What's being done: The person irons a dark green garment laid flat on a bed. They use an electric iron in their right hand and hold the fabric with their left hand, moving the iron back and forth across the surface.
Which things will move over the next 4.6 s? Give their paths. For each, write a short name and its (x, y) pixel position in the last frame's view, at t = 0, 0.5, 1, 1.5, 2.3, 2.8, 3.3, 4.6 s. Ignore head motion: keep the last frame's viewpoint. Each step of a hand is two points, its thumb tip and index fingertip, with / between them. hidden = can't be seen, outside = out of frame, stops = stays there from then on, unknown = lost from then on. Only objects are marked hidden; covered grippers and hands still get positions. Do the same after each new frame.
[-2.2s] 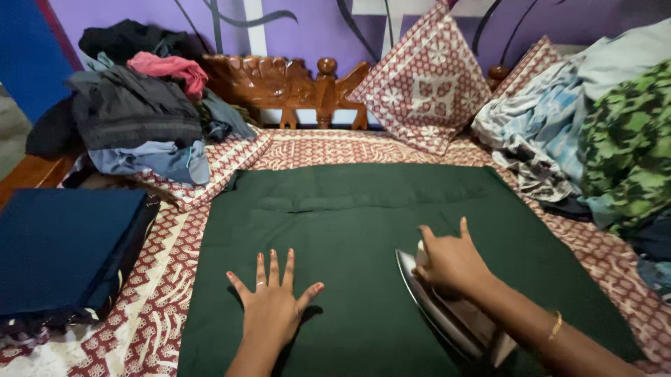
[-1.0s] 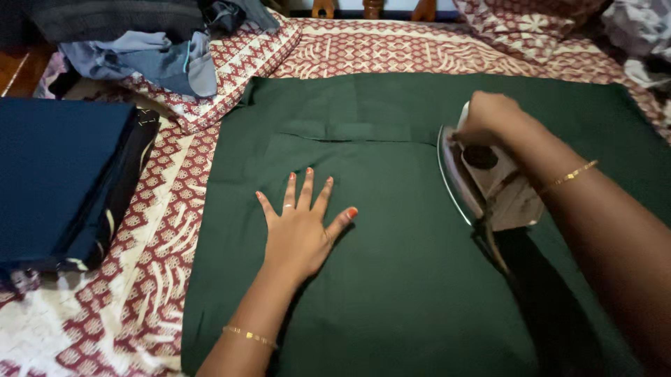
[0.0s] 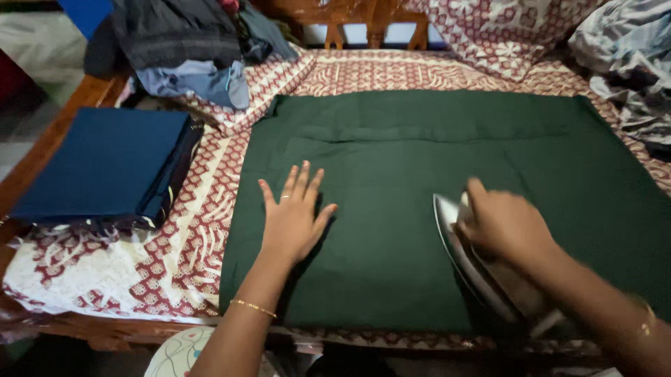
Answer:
silver and white electric iron: (495, 267) (444, 172) (445, 159) (501, 278) (444, 230) (400, 152) (423, 187) (446, 239)
left hand: (332, 206)/(314, 170) (320, 184)/(305, 162) (317, 182)/(301, 159) (312, 198)/(293, 175) (318, 212)/(300, 182) (338, 203)/(319, 175) (331, 193)/(310, 167) (305, 223)/(282, 192)
right hand: (457, 226)/(477, 200) (417, 141)/(439, 116) (418, 131)/(443, 119) (465, 239)/(482, 210) (408, 193)/(426, 171) (380, 119)/(396, 103) (394, 151)/(413, 126) (406, 203)/(422, 177)

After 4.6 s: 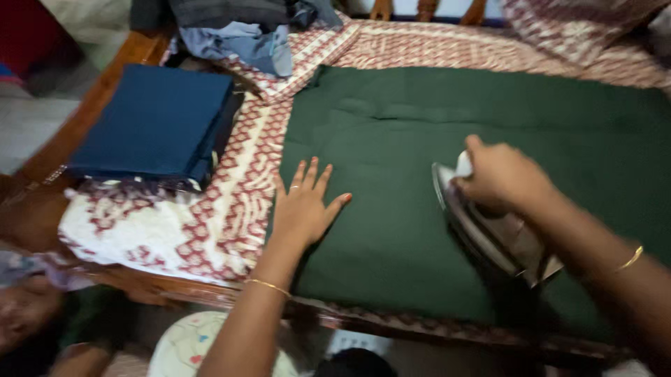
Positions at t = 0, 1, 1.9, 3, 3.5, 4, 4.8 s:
silver and white electric iron: (495, 222) (527, 273) (447, 182) (494, 300) (419, 270) (393, 164) (428, 236)
left hand: (349, 197)/(326, 165) (382, 193)/(351, 157) (316, 203)/(301, 169) (313, 198)/(301, 170) (328, 207)/(306, 177) (357, 222)/(334, 177) (325, 203)/(312, 175)
right hand: (455, 183)/(474, 156) (479, 238)/(487, 187) (409, 147)/(425, 125) (465, 272)/(477, 240) (393, 250)/(398, 223) (371, 125)/(385, 105) (390, 191)/(400, 165)

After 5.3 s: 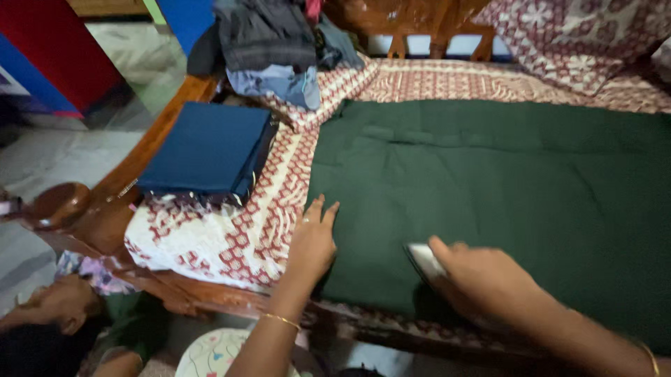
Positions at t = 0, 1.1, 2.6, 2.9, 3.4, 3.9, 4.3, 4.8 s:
silver and white electric iron: (461, 291) (391, 202) (361, 183) (380, 215) (413, 292) (344, 217) (342, 186) (366, 257)
left hand: (328, 230)/(333, 201) (326, 219)/(327, 189) (292, 272)/(295, 214) (291, 269)/(291, 210) (274, 265)/(266, 215) (293, 276)/(267, 217) (289, 275)/(275, 218) (283, 273)/(270, 215)
right hand: (441, 279)/(436, 247) (354, 175)/(365, 150) (334, 158)/(343, 138) (343, 186)/(353, 157) (373, 289)/(379, 267) (314, 188)/(325, 166) (315, 154)/(327, 134) (334, 229)/(343, 206)

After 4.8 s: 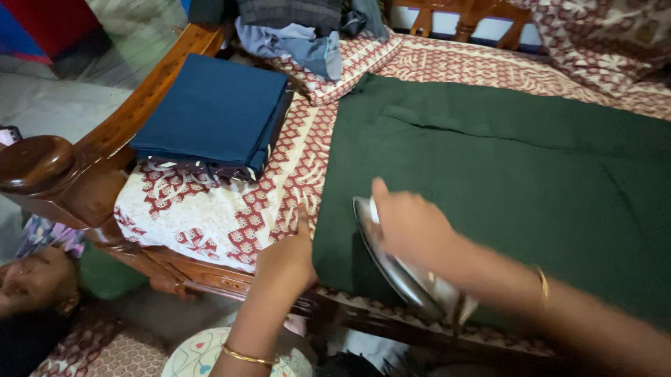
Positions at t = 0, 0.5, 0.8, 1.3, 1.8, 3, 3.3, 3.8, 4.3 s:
silver and white electric iron: (409, 260) (417, 283) (411, 274) (595, 303) outside outside outside (668, 271) (619, 190)
left hand: (307, 269)/(295, 203) (305, 267)/(296, 204) (305, 266)/(292, 204) (304, 256)/(297, 202) (308, 255)/(301, 199) (413, 220)/(383, 179) (401, 213)/(371, 181) (454, 216)/(434, 181) (449, 192)/(433, 159)
right hand: (373, 226)/(384, 200) (374, 280)/(369, 246) (370, 266)/(357, 232) (596, 321)/(550, 296) outside/(656, 330) (666, 232)/outside outside (635, 227)/(669, 205) (603, 159)/(631, 143)

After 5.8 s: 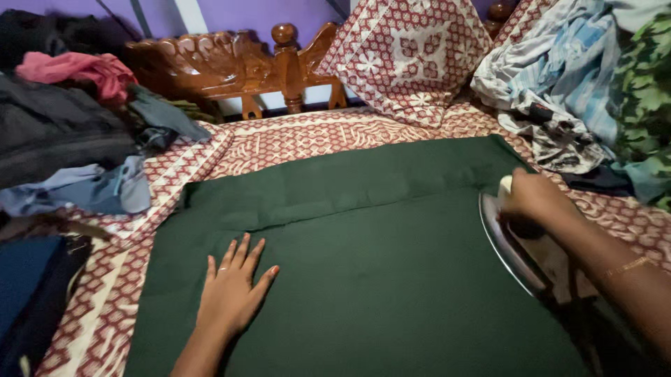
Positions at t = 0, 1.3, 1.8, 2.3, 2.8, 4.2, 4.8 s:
silver and white electric iron: (537, 245) outside (622, 284) (634, 234) (582, 228) outside (646, 343)
left hand: (276, 268)/(260, 237) (288, 298)/(273, 267) (318, 281)/(302, 254) (172, 296)/(159, 274) (258, 290)/(237, 252) (243, 279)/(223, 252) (304, 297)/(286, 264)
right hand: (502, 211)/(521, 183) (669, 339)/outside (602, 246)/(613, 218) (588, 199)/(618, 171) (542, 197)/(564, 175) outside (612, 303)/(627, 254)

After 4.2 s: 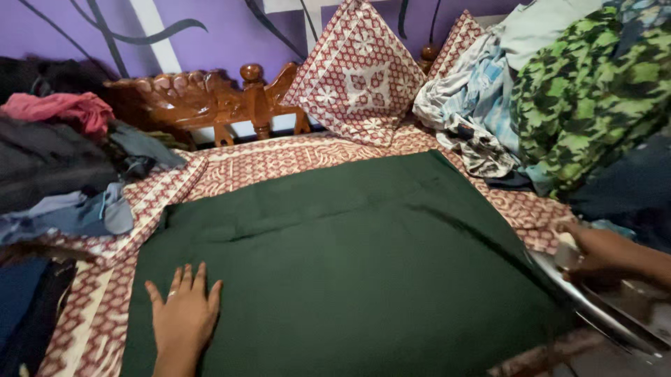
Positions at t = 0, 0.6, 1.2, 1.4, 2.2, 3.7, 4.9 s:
silver and white electric iron: (603, 298) (540, 306) (452, 218) (450, 201) (526, 316) (438, 198) (462, 275)
left hand: (220, 284)/(201, 263) (273, 293)/(258, 269) (259, 296)/(247, 274) (265, 285)/(252, 260) (252, 281)/(235, 258) (266, 262)/(247, 233) (224, 311)/(197, 286)
right hand: (566, 276)/(562, 229) (515, 279)/(521, 240) (435, 198)/(442, 179) (432, 185)/(440, 165) (495, 291)/(497, 242) (413, 190)/(426, 177) (427, 256)/(436, 221)

